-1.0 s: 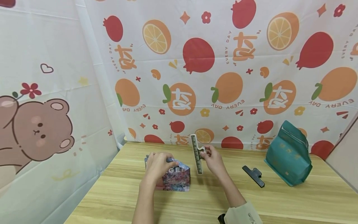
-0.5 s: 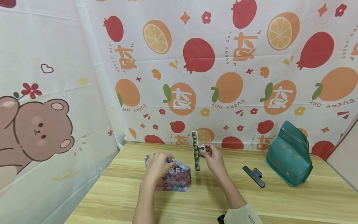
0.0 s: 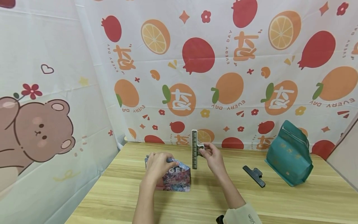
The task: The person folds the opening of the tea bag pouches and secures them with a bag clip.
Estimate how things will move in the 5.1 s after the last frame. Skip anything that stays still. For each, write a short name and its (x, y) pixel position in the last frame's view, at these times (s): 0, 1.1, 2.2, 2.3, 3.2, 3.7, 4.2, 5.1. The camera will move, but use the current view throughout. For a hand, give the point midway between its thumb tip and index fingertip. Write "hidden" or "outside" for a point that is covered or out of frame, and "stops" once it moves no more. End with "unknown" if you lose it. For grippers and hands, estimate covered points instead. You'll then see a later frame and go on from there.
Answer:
white piano-pattern bag clip: (196, 149) (187, 149) (182, 159) (181, 160) (182, 159) (180, 160) (177, 161) (170, 161)
left hand: (167, 165) (167, 165) (166, 166) (166, 166) (158, 163) (158, 164) stops
right hand: (191, 147) (183, 147) (175, 157) (176, 157) (176, 156) (175, 157) (171, 158) (168, 161)

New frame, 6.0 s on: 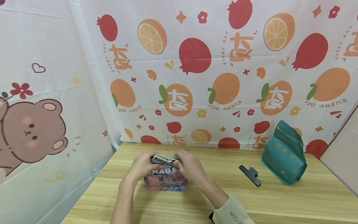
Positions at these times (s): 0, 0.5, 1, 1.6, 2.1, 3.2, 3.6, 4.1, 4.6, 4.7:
left hand: (152, 165) (145, 163) (140, 168) (140, 159) (138, 159) (158, 148) (175, 150) (195, 159) (203, 164) (204, 164)
right hand: (164, 161) (170, 169) (171, 171) (170, 166) (171, 166) (199, 157) (219, 153) (252, 149) (287, 152) (294, 153)

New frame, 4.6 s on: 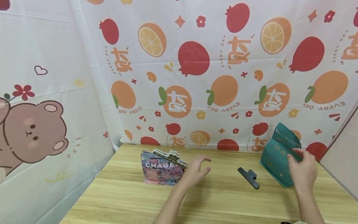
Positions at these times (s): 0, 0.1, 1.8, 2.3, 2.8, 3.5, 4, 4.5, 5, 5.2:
teal tea pouch: (281, 156) (281, 156) hidden hidden (284, 163) (285, 163) (285, 163) (283, 164) stops
left hand: (202, 165) (203, 165) (246, 167) (252, 171) (256, 174) (259, 174) (259, 175) (258, 177) (255, 177) (256, 174)

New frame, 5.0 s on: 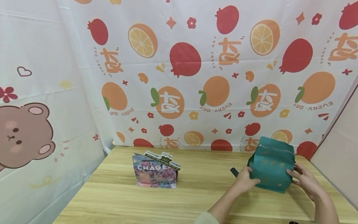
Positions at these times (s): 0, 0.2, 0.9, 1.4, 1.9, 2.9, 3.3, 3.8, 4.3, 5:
teal tea pouch: (272, 165) (272, 165) (272, 165) (267, 165) (263, 165) (255, 164) (252, 164) (249, 164) (247, 164) (244, 164)
black bag clip: (235, 172) (235, 172) (234, 173) (230, 173) (226, 173) (221, 171) (220, 171) (217, 170) (215, 169) (218, 185)
left hand: (248, 176) (248, 174) (248, 171) (244, 170) (237, 168) (230, 169) (226, 169) (224, 169) (221, 169) (218, 169)
right hand: (279, 167) (278, 167) (279, 167) (274, 166) (269, 166) (262, 165) (258, 165) (256, 164) (253, 163) (250, 163)

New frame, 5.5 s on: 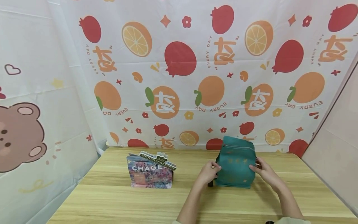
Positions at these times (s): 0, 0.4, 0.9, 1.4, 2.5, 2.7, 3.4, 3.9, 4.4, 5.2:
teal tea pouch: (236, 162) (234, 162) (233, 162) (230, 162) (224, 162) (223, 163) (220, 164) stops
black bag clip: (211, 183) (209, 182) (208, 183) (206, 182) (200, 181) (200, 182) (196, 184) (195, 179) stops
left hand: (211, 168) (209, 168) (208, 167) (206, 167) (200, 167) (199, 167) (195, 167) (194, 167) (193, 168) (194, 150)

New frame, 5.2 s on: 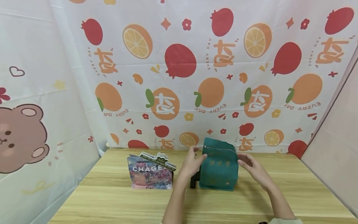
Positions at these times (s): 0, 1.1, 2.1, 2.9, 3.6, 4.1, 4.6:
left hand: (194, 151) (224, 146) (218, 147) (221, 150) stops
right hand: (229, 158) (226, 152) (224, 153) stops

